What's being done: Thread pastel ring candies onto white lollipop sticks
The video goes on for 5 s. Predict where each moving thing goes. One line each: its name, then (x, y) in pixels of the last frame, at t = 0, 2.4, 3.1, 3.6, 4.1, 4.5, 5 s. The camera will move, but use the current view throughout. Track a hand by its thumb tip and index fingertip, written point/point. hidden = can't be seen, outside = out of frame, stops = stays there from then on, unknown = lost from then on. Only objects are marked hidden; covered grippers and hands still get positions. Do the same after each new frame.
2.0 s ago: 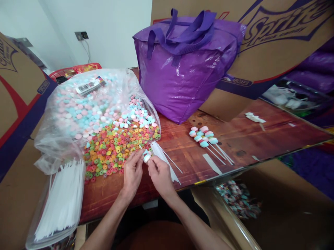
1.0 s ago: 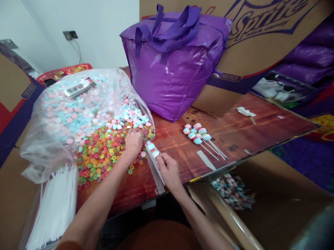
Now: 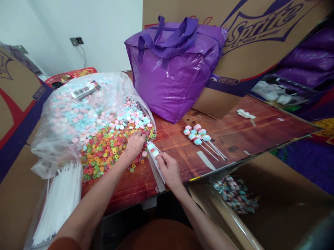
white stick with pastel candies: (154, 151) (166, 148) (164, 148) (163, 149) (176, 152) (246, 182) (182, 156)
right hand: (158, 157)/(157, 163) (169, 154)/(168, 159) (169, 154)/(168, 163) (167, 154)/(165, 162) (180, 158)/(178, 166) (236, 185)/(228, 194) (187, 166)/(181, 167)

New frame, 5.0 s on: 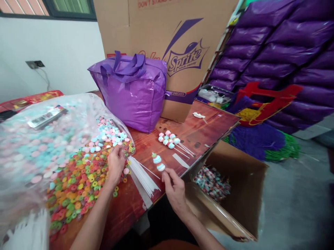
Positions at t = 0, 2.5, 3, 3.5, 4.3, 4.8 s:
white stick with pastel candies: (159, 164) (92, 201) (112, 180) (125, 165) (133, 166) (130, 169)
right hand: (165, 173)/(161, 175) (102, 197)/(98, 210) unknown

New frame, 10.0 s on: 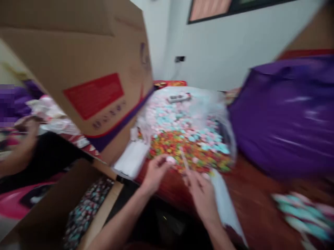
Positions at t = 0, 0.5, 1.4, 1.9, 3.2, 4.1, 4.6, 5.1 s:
white stick with pastel candies: hidden (180, 172) (208, 184) (197, 181) (228, 189) (224, 191) (206, 181) (187, 172)
pink and white pastel candy: (171, 160) (171, 157) (208, 184) (197, 181) (229, 192) (226, 195) hidden hidden
left hand: (177, 163)/(176, 160) (173, 159)/(171, 153) (193, 173)/(199, 171) (191, 168)/(189, 165) (214, 155)/(215, 156) (200, 163)/(205, 167) unknown

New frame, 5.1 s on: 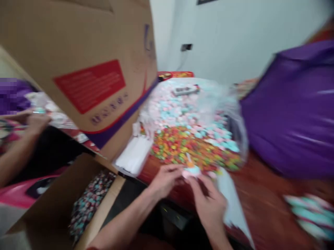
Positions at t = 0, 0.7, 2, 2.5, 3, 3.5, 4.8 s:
white stick with pastel candies: (192, 170) (189, 180) (248, 197) (236, 195) (237, 196) (235, 195) hidden
pink and white pastel candy: hidden (191, 183) (250, 202) (237, 201) (238, 201) (236, 200) hidden
pink and white pastel candy: hidden (178, 160) (246, 189) (233, 188) (234, 187) (232, 187) hidden
left hand: (188, 171)/(189, 170) (180, 163)/(177, 156) (218, 165)/(225, 165) (205, 138)/(206, 137) (202, 164)/(203, 167) (202, 167)/(205, 169) (200, 182)/(205, 185)

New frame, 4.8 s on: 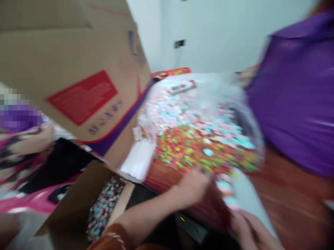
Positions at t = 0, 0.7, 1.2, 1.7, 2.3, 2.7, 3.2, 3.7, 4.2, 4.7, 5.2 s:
white stick with pastel candies: hidden hidden (163, 173) (167, 171) (195, 176) (233, 183) (230, 183) (231, 181) (218, 180) (221, 184) (221, 184)
blue and white pastel candy: (208, 151) (208, 151) (208, 151) (208, 151) (208, 151) (208, 149) (209, 146) (209, 143) (206, 159) (208, 163) (208, 163)
pink and white pastel candy: hidden hidden (166, 176) (170, 176) (196, 180) (235, 189) (231, 189) (233, 187) (220, 186) (225, 190) (225, 191)
pink and white pastel candy: hidden hidden (159, 166) (163, 165) (194, 171) (231, 176) (227, 175) (228, 173) (215, 174) (217, 176) (218, 177)

